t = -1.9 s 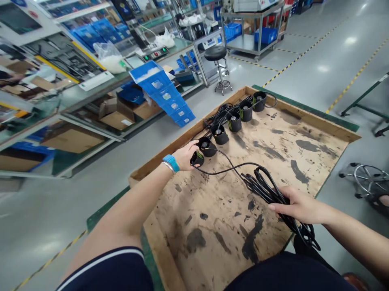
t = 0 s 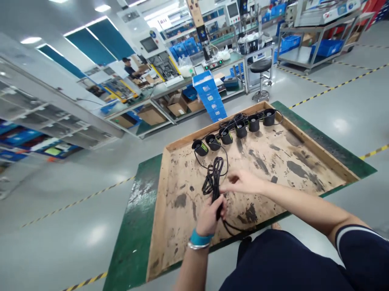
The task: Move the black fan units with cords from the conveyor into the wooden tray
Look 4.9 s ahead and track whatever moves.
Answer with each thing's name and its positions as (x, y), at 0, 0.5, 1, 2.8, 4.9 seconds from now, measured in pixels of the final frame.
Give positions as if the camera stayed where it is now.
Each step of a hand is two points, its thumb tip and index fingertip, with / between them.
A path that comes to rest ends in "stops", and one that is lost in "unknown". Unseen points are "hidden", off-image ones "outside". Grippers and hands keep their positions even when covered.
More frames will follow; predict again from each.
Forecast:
pair of black fan units with cords: (206, 145) (195, 143) (209, 146) hidden hidden
left hand: (226, 196)/(225, 194) (169, 181)/(174, 175) (181, 145)/(183, 142) outside unknown
right hand: (219, 191)/(222, 180) (204, 134)/(203, 135) (211, 127)/(212, 122) outside unknown

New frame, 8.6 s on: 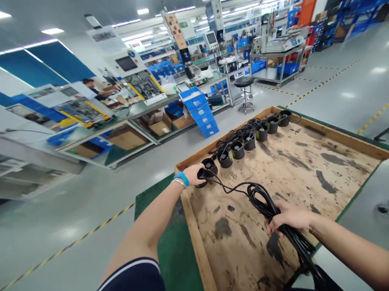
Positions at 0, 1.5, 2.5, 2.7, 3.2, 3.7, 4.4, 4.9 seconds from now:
pair of black fan units with cords: (205, 172) (201, 176) (201, 173) (201, 173) (198, 172) (198, 172) hidden hidden
right hand: (273, 228)/(269, 217) (252, 248)/(244, 223) (228, 142)/(228, 140) (248, 157)/(246, 153) (312, 194)/(308, 190) outside outside outside

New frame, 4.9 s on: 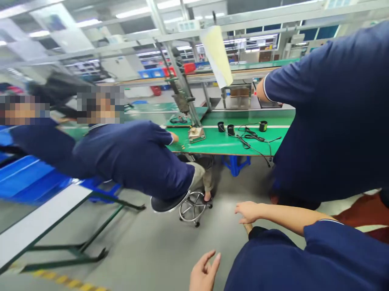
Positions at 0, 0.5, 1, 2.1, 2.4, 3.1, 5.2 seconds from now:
black fan unit with cord: (221, 127) (221, 127) (219, 124) (221, 134) (222, 133) (226, 128) outside
black fan unit with cord: (231, 129) (231, 129) (231, 129) (231, 129) (231, 129) (231, 127) outside
left hand: (218, 252)/(218, 253) (221, 166)/(217, 165) (215, 128)/(218, 119) (223, 135)/(219, 130) (223, 135)/(220, 130) (225, 133)/(226, 129) outside
right hand: (240, 225)/(235, 215) (242, 151)/(244, 147) (240, 143)/(242, 142) (258, 136)/(258, 137) (257, 134)/(260, 136) (257, 130)/(256, 135) (226, 235)/(222, 241)

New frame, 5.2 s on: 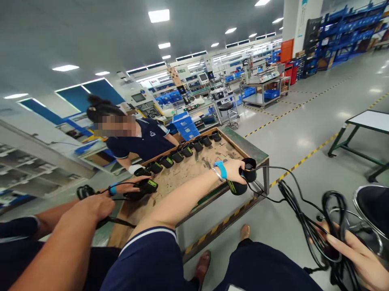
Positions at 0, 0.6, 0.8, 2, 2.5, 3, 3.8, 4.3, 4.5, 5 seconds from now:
black fan unit with cord: (237, 185) (209, 141) (212, 141) (206, 141) (204, 141) (202, 141) (211, 134) (207, 136) (204, 137) (202, 137)
black fan unit with cord: (249, 169) (217, 138) (220, 139) (221, 141) hidden hidden (219, 134) (217, 136) (215, 137) (213, 136)
left hand: (246, 183)/(243, 172) (216, 147)/(217, 142) (216, 147)/(218, 143) (220, 144)/(222, 136) unknown
right hand: (311, 220)/(305, 216) (228, 153)/(229, 159) (229, 153)/(230, 159) (226, 151)/(230, 156) unknown

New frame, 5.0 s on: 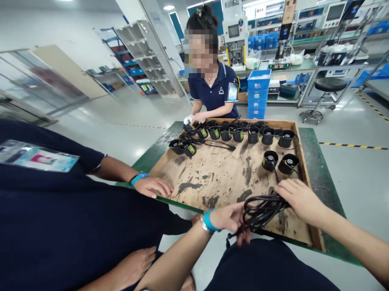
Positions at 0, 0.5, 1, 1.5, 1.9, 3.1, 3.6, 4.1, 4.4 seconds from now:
left hand: (238, 228)/(261, 216) (233, 142)/(235, 140) (261, 165)/(259, 149) (274, 164)/(270, 151) (274, 165)/(269, 152) unknown
right hand: (287, 200)/(275, 192) (285, 134)/(281, 127) (290, 164)/(294, 155) (286, 165)/(289, 152) (286, 167)/(289, 151) outside unknown

